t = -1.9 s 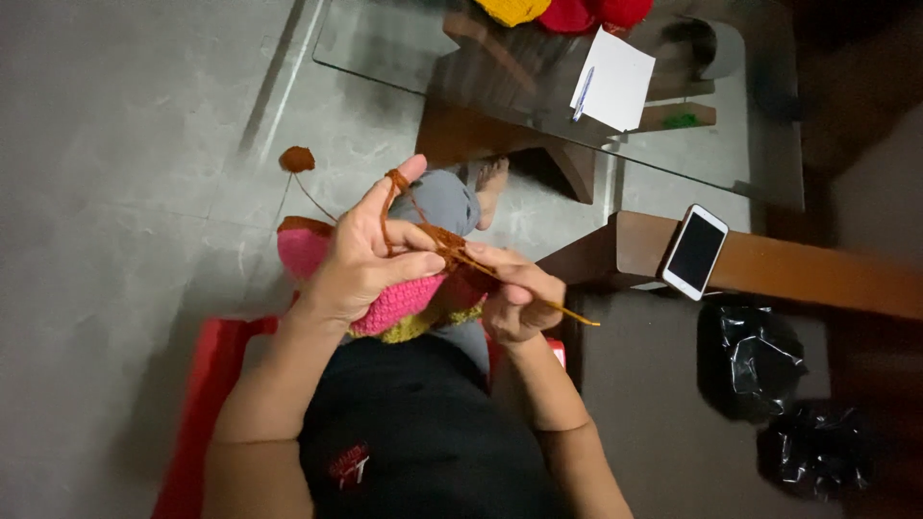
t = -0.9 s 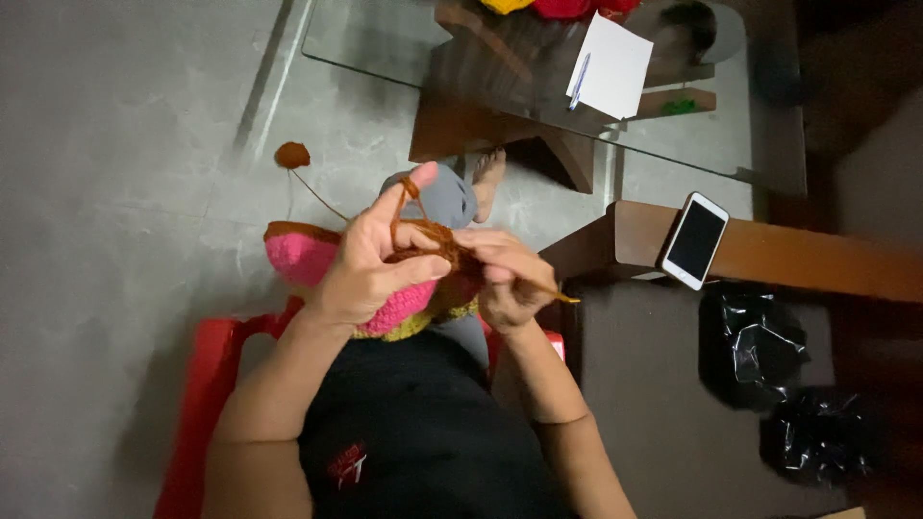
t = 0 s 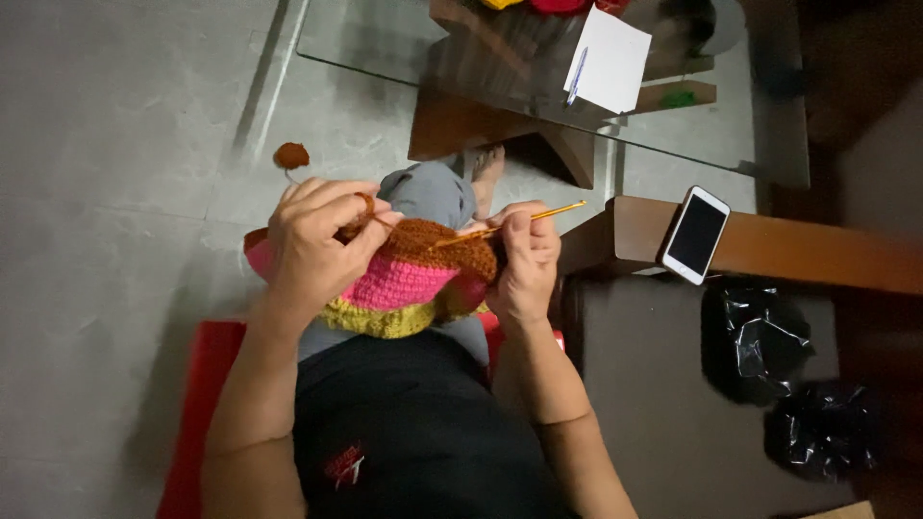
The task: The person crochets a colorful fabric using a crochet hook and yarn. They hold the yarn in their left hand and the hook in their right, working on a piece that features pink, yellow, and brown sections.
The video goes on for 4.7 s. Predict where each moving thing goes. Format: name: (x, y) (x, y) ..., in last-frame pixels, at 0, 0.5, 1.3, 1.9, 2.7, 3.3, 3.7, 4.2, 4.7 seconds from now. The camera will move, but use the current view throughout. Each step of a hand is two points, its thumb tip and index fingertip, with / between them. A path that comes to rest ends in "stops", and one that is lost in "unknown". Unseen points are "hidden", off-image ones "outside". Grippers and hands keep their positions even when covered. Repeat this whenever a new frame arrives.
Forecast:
orange crochet hook: (511, 223) (517, 235) (527, 234) (554, 252) (511, 247) (523, 259) (545, 244) (520, 226) (507, 223)
left hand: (393, 211)/(388, 206) (423, 280)/(395, 142) (465, 269)/(395, 135) (454, 275)/(423, 155) (465, 257)/(398, 147) (449, 261)/(416, 148) (436, 268)/(438, 175) (448, 265)/(422, 166) (435, 257)/(433, 189)
right hand: (525, 211)/(511, 221) (533, 224)/(514, 234) (544, 223)/(525, 231) (567, 249)/(536, 248) (476, 242)/(477, 234) (516, 261)/(502, 246) (562, 244)/(537, 244) (508, 225)/(496, 231) (533, 216)/(508, 217)

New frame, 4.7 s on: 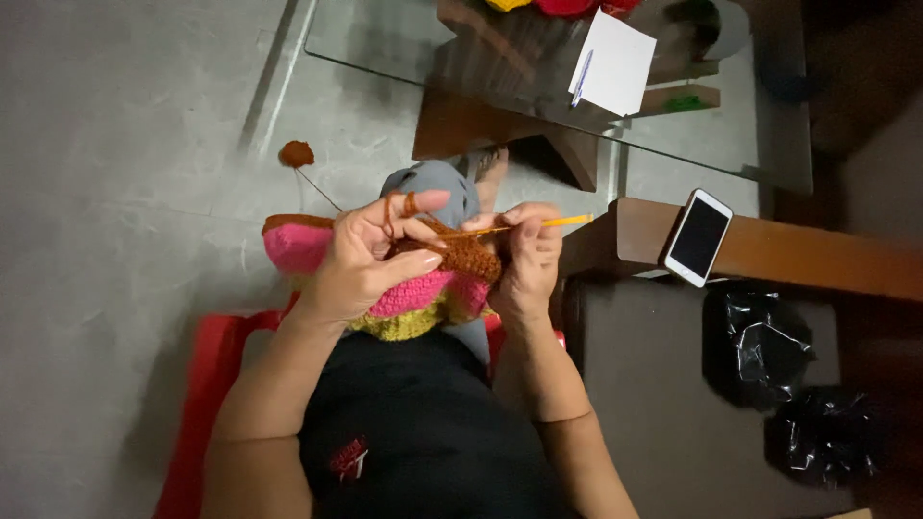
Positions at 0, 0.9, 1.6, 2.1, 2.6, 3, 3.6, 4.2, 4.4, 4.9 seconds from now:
orange crochet hook: (513, 228) (513, 269) (529, 237) (525, 237) (481, 259) (530, 271) (494, 265) (553, 247) (524, 241) (532, 234)
left hand: (442, 261)/(441, 192) (442, 250)/(442, 188) (449, 264)/(450, 235) (445, 285)/(412, 202) (469, 250)/(442, 205) (445, 259)/(424, 159) (469, 262)/(449, 171) (433, 268)/(450, 221) (467, 265)/(459, 191) (410, 216)/(388, 233)
right hand: (539, 221)/(514, 221) (498, 279)/(482, 256) (539, 232)/(518, 236) (545, 227)/(522, 234) (480, 283)/(470, 245) (534, 275)/(514, 257) (471, 274)/(475, 254) (572, 243)/(542, 242) (532, 236)/(512, 237) (543, 221)/(522, 230)

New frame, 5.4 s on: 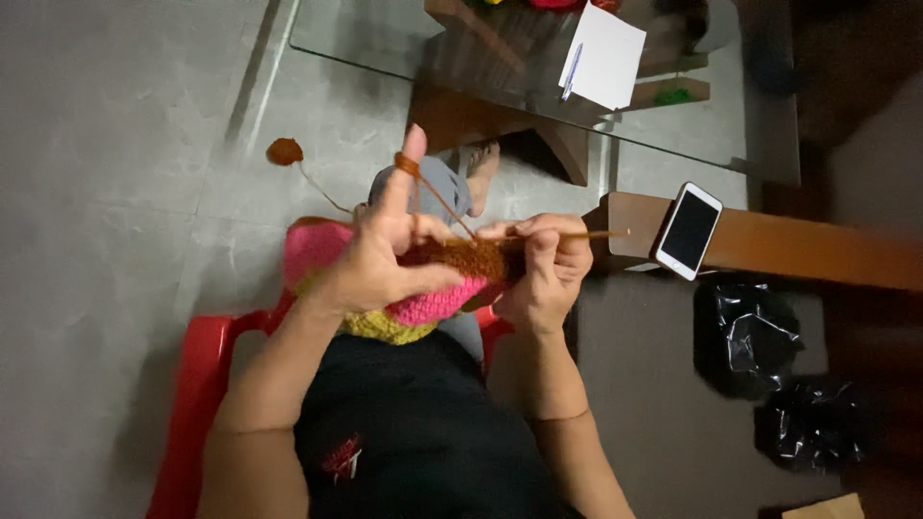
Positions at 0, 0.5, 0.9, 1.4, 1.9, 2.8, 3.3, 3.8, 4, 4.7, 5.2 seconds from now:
orange crochet hook: (548, 236) (526, 230) (534, 222) (474, 246) (527, 230) (518, 258) (532, 238) (546, 213) (636, 260) (596, 257) (567, 226)
pink, yellow and brown crocheted fabric: (412, 296) (409, 281) (409, 283) (409, 284) (404, 278) (401, 285) (404, 282) (409, 267) (439, 279) (445, 306) (442, 303)
small ball of brown yarn: (284, 151) (284, 151) (284, 151) (284, 151) (284, 151) (284, 151) (284, 151) (284, 151) (284, 151) (302, 124) (311, 110)
left hand: (460, 276)/(409, 131) (440, 243)/(397, 132) (430, 243)/(409, 142) (433, 240)/(374, 131) (423, 227)/(382, 127) (446, 245)/(383, 125) (443, 241)/(404, 134) (346, 215)/(350, 205) (214, 157)/(220, 122) unknown
right hand: (541, 235)/(523, 234) (529, 229)/(514, 217) (558, 215)/(534, 217) (470, 267)/(468, 251) (552, 228)/(531, 223) (524, 269)/(502, 248) (546, 239)/(517, 234) (568, 202)/(547, 209) (643, 260)/(626, 268) (619, 245)/(596, 248) (587, 212)/(573, 220)

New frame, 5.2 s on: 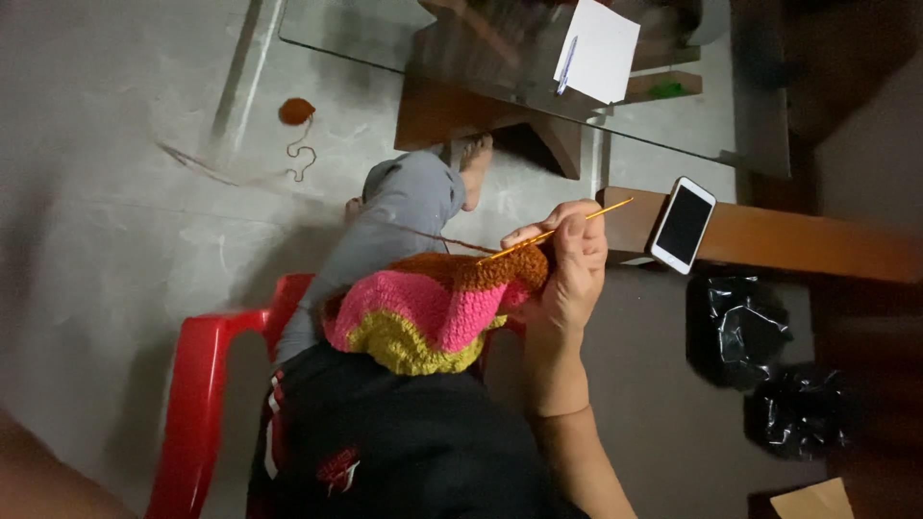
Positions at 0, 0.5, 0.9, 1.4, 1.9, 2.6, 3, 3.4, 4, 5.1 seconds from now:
orange crochet hook: (555, 231) (569, 235) (551, 240) (543, 229) (574, 155) (479, 250) (484, 271) (510, 278) (496, 275) (513, 272)
pink, yellow and brown crocheted fabric: (430, 308) (436, 305) (433, 311) (431, 306) (412, 233) (390, 322) (384, 329) (379, 334) (388, 339) (387, 332)
left hand: (133, 71)/(157, 39) (453, 258)/(440, 267) (467, 227)/(446, 230) (441, 198)/(455, 164) (260, 119)/(277, 194) (434, 247)/(369, 144) (423, 273)/(391, 161) (394, 291)/(413, 193) (433, 315)/(445, 226) (406, 284)/(406, 212)
right hand: (575, 217)/(561, 225) (585, 219)/(569, 232) (571, 221)/(553, 233) (566, 213)/(543, 221) (595, 151)/(579, 143) (509, 254)/(500, 255) (492, 282)/(473, 261) (541, 287)/(515, 276) (510, 277)/(488, 269) (546, 268)/(518, 260)

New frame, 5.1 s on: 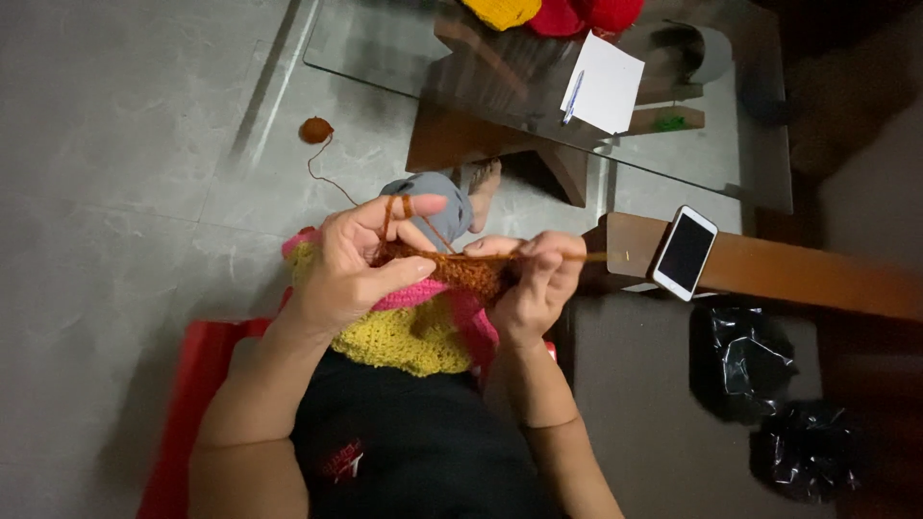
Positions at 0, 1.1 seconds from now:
left hand: (433, 262)/(435, 195) (459, 271)/(462, 232)
right hand: (566, 252)/(538, 247) (546, 246)/(517, 245)

